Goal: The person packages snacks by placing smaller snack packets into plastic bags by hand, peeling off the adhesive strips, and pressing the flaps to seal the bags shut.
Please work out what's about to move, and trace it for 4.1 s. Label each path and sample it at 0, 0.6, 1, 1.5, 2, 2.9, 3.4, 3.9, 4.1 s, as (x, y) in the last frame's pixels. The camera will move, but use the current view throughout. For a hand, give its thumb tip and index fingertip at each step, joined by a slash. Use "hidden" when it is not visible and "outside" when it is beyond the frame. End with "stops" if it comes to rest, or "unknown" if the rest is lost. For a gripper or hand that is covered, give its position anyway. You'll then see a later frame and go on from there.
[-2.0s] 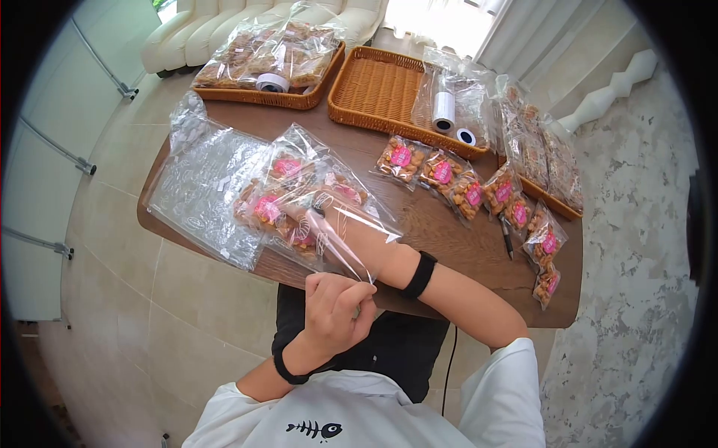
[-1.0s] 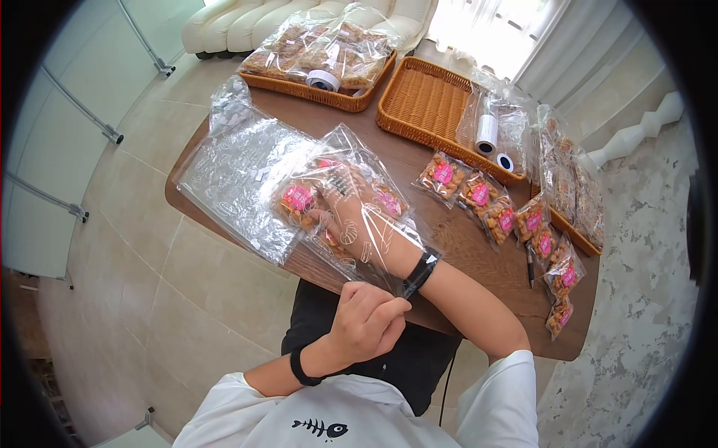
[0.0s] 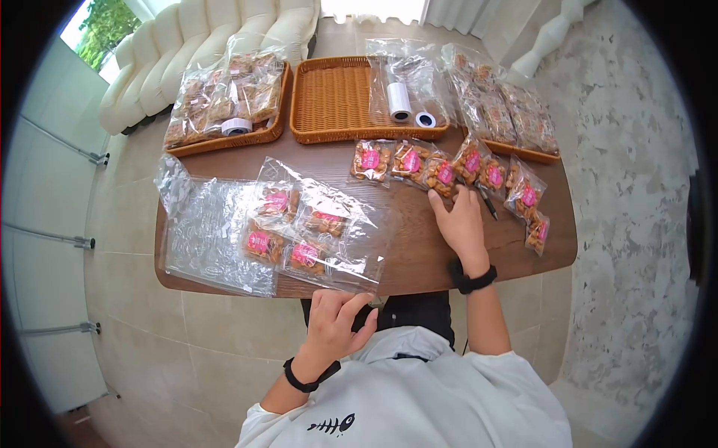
large clear printed plastic bag of snack packets: (316, 227) (306, 222) (321, 217) (331, 215) (311, 219) (307, 214) stops
small snack packet with pink label: (441, 174) (441, 174) (443, 181) (400, 256) (313, 235) (292, 195) (281, 186) stops
left hand: (371, 309)/(370, 293) (401, 288)/(394, 260) (375, 254)/(377, 237) (375, 259)/(378, 239) stops
right hand: (432, 195)/(455, 189) (424, 178)/(458, 180) (433, 190)/(460, 167) (415, 274)/(398, 240) (342, 258)/(329, 237) (324, 255)/(315, 234) (318, 247)/(307, 226) (315, 253)/(301, 234) (314, 254)/(300, 236)

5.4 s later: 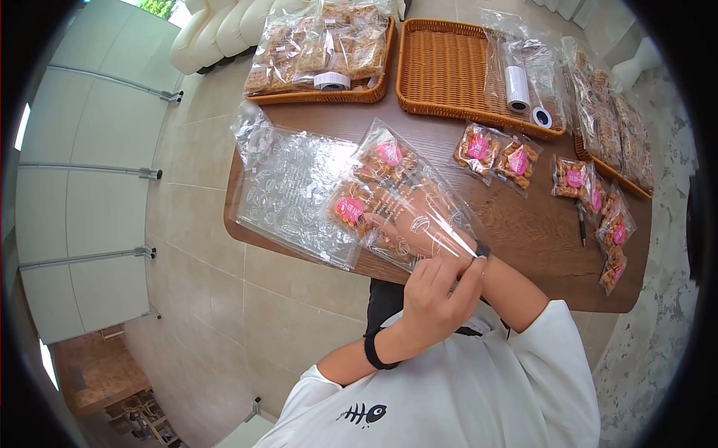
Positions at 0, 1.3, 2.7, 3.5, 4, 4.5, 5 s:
large clear printed plastic bag of snack packets: (404, 199) (407, 208) (357, 183) (357, 183) (394, 208) (411, 209) (411, 214)
small snack packet with pink label: (477, 149) (477, 149) (477, 149) (477, 149) (495, 164) (528, 280) (456, 273)
left hand: (475, 276)/(482, 257) (385, 145)/(384, 129) (646, 201)/(646, 184) (447, 317)/(452, 301) (455, 301)/(456, 290) (440, 296)/(424, 306) (428, 309)/(420, 317)
right hand: (392, 227)/(376, 207) (397, 210)/(390, 198) (473, 288)/(463, 280) (490, 204)/(477, 171) (510, 206)/(506, 189) (552, 282)/(557, 266) (481, 278)/(473, 274)

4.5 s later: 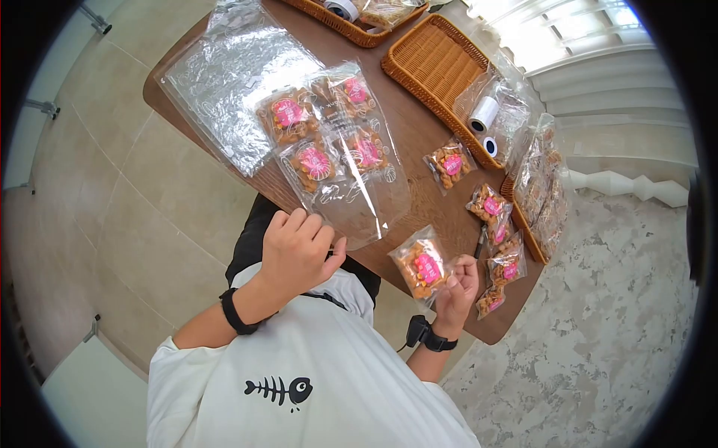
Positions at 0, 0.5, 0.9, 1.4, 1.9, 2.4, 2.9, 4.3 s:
small snack packet with pink label: (423, 267) (359, 229) (320, 180) (312, 173) stops
small snack packet with pink label: (451, 165) (451, 165) (451, 165) (451, 165) (451, 165) (451, 165) (444, 156) (369, 166)
left hand: (338, 243)/(319, 246) (322, 252)/(313, 256) (322, 255)/(313, 257) (319, 256)/(311, 257) (332, 255)/(310, 251) (347, 263)/(323, 265) (360, 262)/(340, 258) (354, 247)/(364, 233)
right hand: (451, 275)/(458, 265) (385, 242)/(377, 235) (347, 198)/(336, 191) (321, 210)/(328, 172) (350, 225)/(352, 189) (451, 186)/(475, 171) (430, 160)/(468, 150) (355, 200)/(377, 167)

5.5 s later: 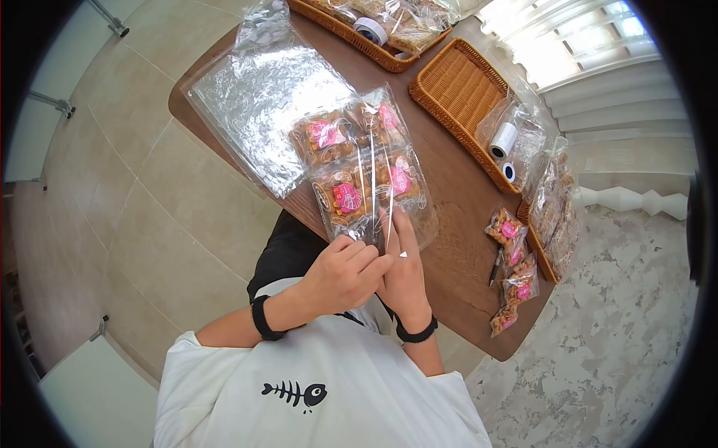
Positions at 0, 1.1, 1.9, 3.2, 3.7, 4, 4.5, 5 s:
large clear printed plastic bag of snack packets: (366, 170) (368, 175) (368, 178) (381, 170) (383, 166) (390, 143) (451, 124) (552, 97)
small snack packet with pink label: (346, 197) (346, 197) (346, 197) (343, 166) (335, 155) hidden hidden hidden
small snack packet with pink label: (398, 180) (398, 181) (398, 181) (390, 151) (388, 154) hidden hidden hidden
left hand: (373, 272)/(384, 261) (338, 288)/(323, 287) (343, 251)/(340, 252) (343, 232)/(343, 234) (316, 215)/(324, 213) (280, 161)/(282, 161) (312, 73)/(322, 79) (479, 30)/(485, 51)
right hand: (374, 252)/(384, 214) (380, 266)/(375, 241) (458, 241)/(450, 237) (458, 161)/(448, 167) (459, 176)/(453, 180) (463, 155)/(457, 157) (532, 154)/(515, 157) (604, 131)/(583, 120)

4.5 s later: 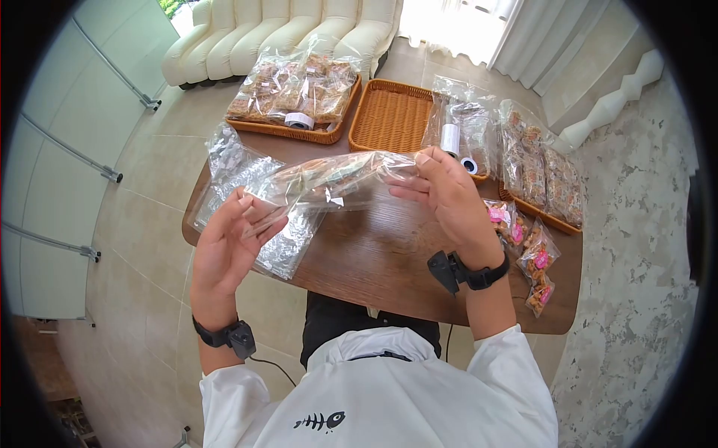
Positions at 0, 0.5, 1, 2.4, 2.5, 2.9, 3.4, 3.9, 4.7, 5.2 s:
large clear printed plastic bag of snack packets: (331, 181) (389, 110) (424, 117) (398, 105) stops
left hand: (240, 199)/(247, 199) (309, 109)/(326, 116) (466, 150)/(467, 153) (447, 71)/(449, 75) (446, 70)/(448, 73) (450, 68)/(453, 71) (461, 123)/(462, 115) (403, 156)/(399, 152) (399, 178)/(396, 171) (411, 205)/(414, 186)
right hand: (420, 154)/(411, 164) (484, 77)/(466, 83) (434, 39)/(428, 48) (382, 43)/(382, 40) (384, 42)/(385, 39) (384, 37)/(382, 33) (389, 43)/(385, 36) (492, 141)/(496, 132) (540, 289)/(567, 289) (545, 301)/(570, 303)

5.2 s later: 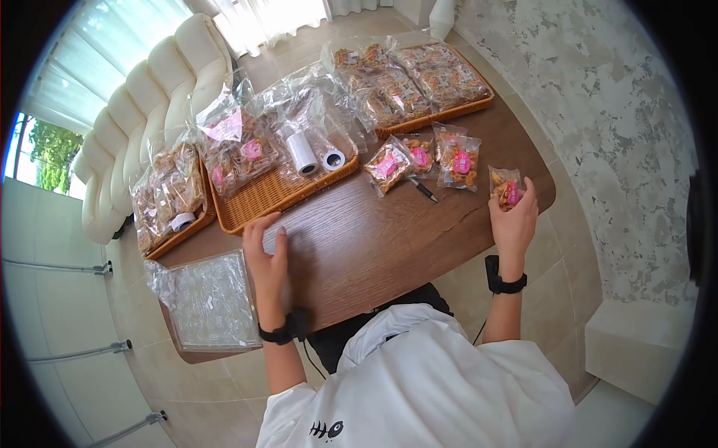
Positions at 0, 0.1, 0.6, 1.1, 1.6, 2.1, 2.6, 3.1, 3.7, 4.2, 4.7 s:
small snack packet with pink label: (506, 188) (476, 189) (330, 255) (224, 188) (232, 190) (231, 191) (238, 187) (238, 187) (238, 187) (238, 187) hidden
small snack packet with pink label: (387, 166) (387, 166) (387, 166) (387, 166) (387, 166) (387, 166) (387, 166) (392, 173) (395, 178) (383, 188) (247, 185)
left hand: (283, 229)/(274, 212) (319, 247)/(310, 222) (310, 257)/(307, 244) (206, 186)/(212, 177) (222, 192)/(200, 168) (238, 206)/(221, 168) (344, 165)/(342, 142) (392, 159)/(406, 147) (395, 172)/(414, 159) (385, 173)/(391, 169) (239, 185)/(237, 168)
right hand: (497, 198)/(527, 180) (469, 202)/(503, 173) (363, 275)/(361, 237) (421, 251)/(417, 238) (421, 250)/(416, 240) (420, 252)/(416, 243) (421, 251)/(417, 241) (422, 252)/(418, 242) (421, 253)/(417, 243) (465, 203)/(475, 183) (460, 173)/(472, 161)

